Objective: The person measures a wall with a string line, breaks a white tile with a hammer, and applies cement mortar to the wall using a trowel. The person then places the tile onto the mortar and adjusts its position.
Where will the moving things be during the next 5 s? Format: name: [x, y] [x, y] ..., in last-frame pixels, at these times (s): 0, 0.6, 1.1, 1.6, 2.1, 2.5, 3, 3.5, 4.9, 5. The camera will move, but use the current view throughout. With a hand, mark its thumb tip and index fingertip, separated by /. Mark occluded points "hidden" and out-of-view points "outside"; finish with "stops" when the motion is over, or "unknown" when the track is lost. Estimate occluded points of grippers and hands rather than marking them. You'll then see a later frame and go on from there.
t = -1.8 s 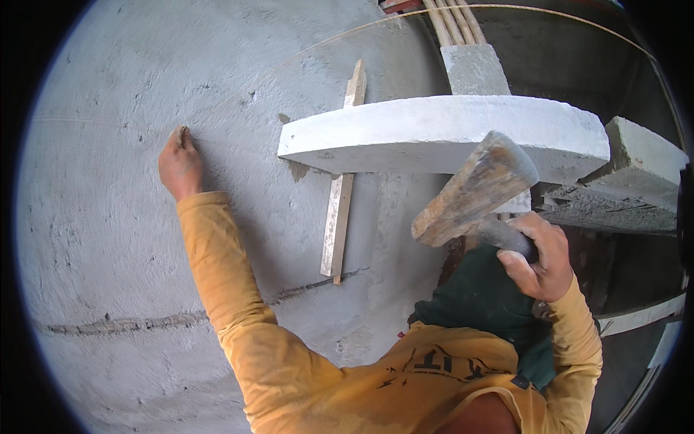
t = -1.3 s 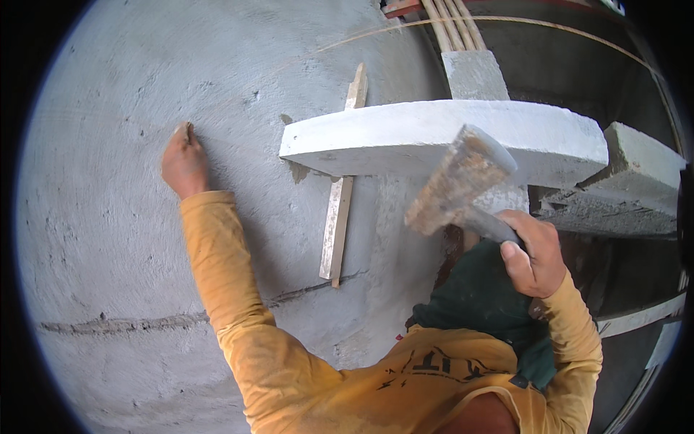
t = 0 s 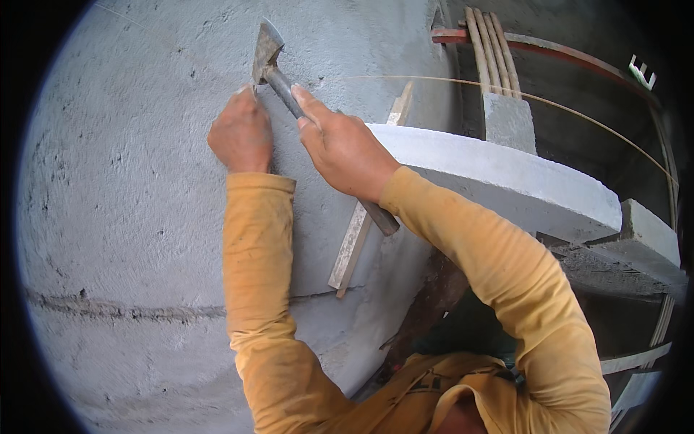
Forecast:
hatchet hammer with grey handle: [284, 87] [279, 86] [300, 73] [525, 149] [533, 200] [551, 228] [582, 293] [573, 307] [584, 316] [587, 318]
left hand: [249, 96]/[250, 95] [249, 96]/[250, 104] [248, 95]/[244, 97] [296, 138]/[284, 128] [298, 152]/[286, 142] [242, 127]/[236, 120] [319, 160]/[318, 104] [333, 162]/[306, 95] [472, 245]/[474, 213] [485, 252]/[488, 224]
right hand: [305, 127]/[306, 89] [305, 129]/[306, 89] [344, 140]/[334, 91] [512, 229]/[528, 169] [525, 256]/[541, 213] [544, 264]/[554, 238] [572, 318]/[582, 302] [563, 332]/[572, 319] [571, 339]/[578, 329] [571, 340]/[578, 330]

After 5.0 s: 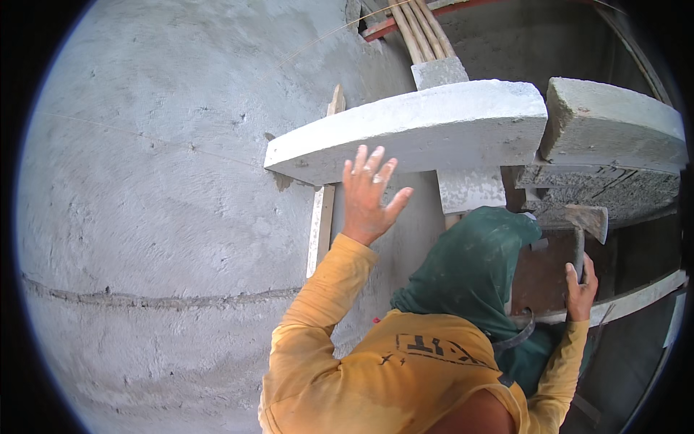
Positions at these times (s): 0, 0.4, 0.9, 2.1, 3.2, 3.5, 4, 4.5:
hatchet hammer with grey handle: [581, 233] [602, 248] [623, 385] [452, 431] outside outside outside outside
left hand: [404, 191]/[390, 163] [472, 207]/[471, 188] [595, 263]/[601, 245] [597, 292]/[599, 284] outside outside outside/[537, 431] outside/[537, 428]
right hand: [571, 266]/[578, 252] [585, 281]/[592, 266] [599, 396]/[600, 397] [448, 423]/[438, 421] outside outside/[389, 433] outside outside

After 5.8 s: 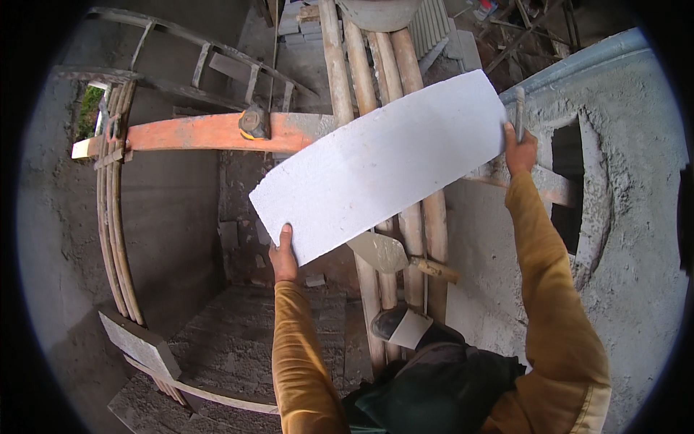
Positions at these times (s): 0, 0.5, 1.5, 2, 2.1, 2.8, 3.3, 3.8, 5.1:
hatchet hammer with grey handle: [519, 114] [385, 121] [423, 200] [417, 182] [440, 193] [522, 112] [407, 155] [374, 137] [375, 162]
white concrete block: [382, 165] [379, 161] [384, 160] [384, 162] [384, 161] [370, 160] [361, 161] [359, 166] [360, 161]
left hand: [286, 224]/[277, 233] [285, 221]/[282, 228] [282, 219]/[280, 228] [281, 218]/[284, 224] [280, 219]/[283, 225] [275, 227]/[274, 232] stops
right hand: [505, 124]/[518, 128] [396, 143]/[394, 128] [427, 224]/[427, 203] [425, 205]/[428, 187] [449, 217]/[453, 201] [511, 110]/[515, 117] [426, 186]/[422, 190] [392, 176]/[396, 169] [394, 196]/[397, 201]

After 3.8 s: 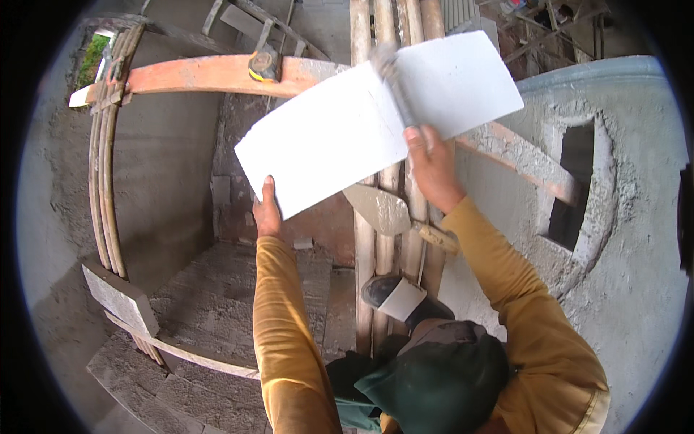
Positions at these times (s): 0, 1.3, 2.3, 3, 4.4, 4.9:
hatchet hammer with grey handle: [397, 92] [394, 119] [438, 133] [455, 113] [465, 100] [516, 71]
white concrete block: [374, 122] [376, 116] [378, 118] [445, 91] [445, 91] [440, 100]
white concrete block half: hidden hidden hidden [313, 154] [383, 42] [387, 52]
left hand: [267, 176]/[267, 186] [269, 179]/[267, 184] [269, 179]/[265, 192] [264, 197]/[274, 190] [311, 50]/[320, 61] [410, 110]/[370, 114]
right hand: [412, 135]/[414, 130] [410, 156]/[411, 163] [429, 188]/[426, 192] [442, 153]/[447, 152] [456, 125]/[479, 113] [506, 94]/[510, 101]

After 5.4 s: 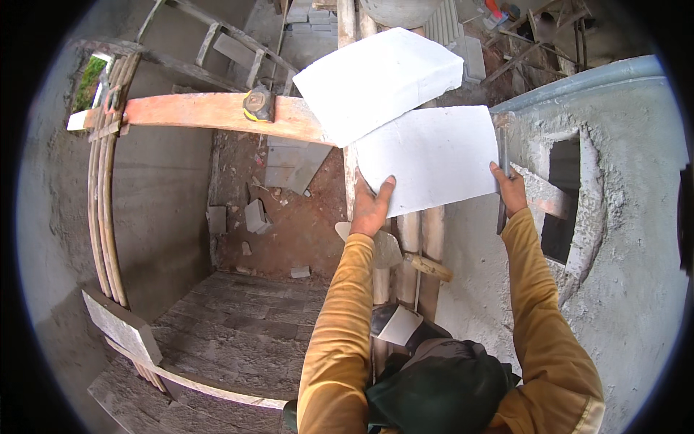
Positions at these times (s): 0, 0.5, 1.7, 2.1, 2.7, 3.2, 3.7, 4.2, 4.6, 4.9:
hatchet hammer with grey handle: [503, 152] [519, 190] [531, 214] [534, 231] [414, 229] [280, 389] [316, 429] outside [363, 433] outside
white concrete block: [429, 158] [437, 211] [427, 210] [418, 223] [227, 417] outside outside stops
left hand: [394, 178]/[362, 168] [404, 241]/[370, 225] [423, 238]/[405, 241] [416, 251]/[398, 248] [274, 429]/[234, 426] outside outside outside stops
right hand: [496, 165]/[495, 167] [510, 208]/[510, 210] [509, 237]/[517, 219] [506, 258]/[514, 239] [413, 265]/[409, 243] [305, 393]/[291, 382] [317, 430]/[307, 423] outside/[345, 429] [364, 432]/[361, 423] outside/[352, 428]

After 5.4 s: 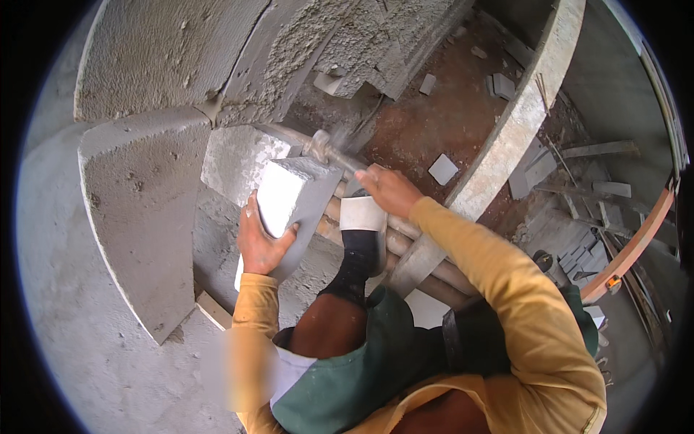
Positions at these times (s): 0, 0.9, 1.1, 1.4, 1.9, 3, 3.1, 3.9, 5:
hatchet hammer with grey handle: [338, 156] [339, 142] [339, 152] [339, 153] [343, 139] [343, 167] [343, 164] [332, 142] [344, 138]
white concrete block: [293, 206] [291, 205] [291, 204] [289, 203] [286, 205] [293, 210] [294, 209] [313, 215] [294, 206]
left hand: [291, 228]/[252, 192] [283, 223]/[247, 186] [283, 222]/[247, 186] [278, 219]/[245, 184] [277, 219]/[243, 183] [284, 230]/[249, 193] [285, 231]/[249, 193] [319, 246]/[279, 218] [295, 232]/[253, 199]
right hand: [358, 169]/[367, 172] [362, 168]/[371, 175] [362, 170]/[371, 176] [364, 177]/[375, 179] [370, 178]/[374, 183] [362, 181]/[371, 181] [364, 178]/[375, 176] [359, 174]/[374, 178] [364, 167]/[377, 170]

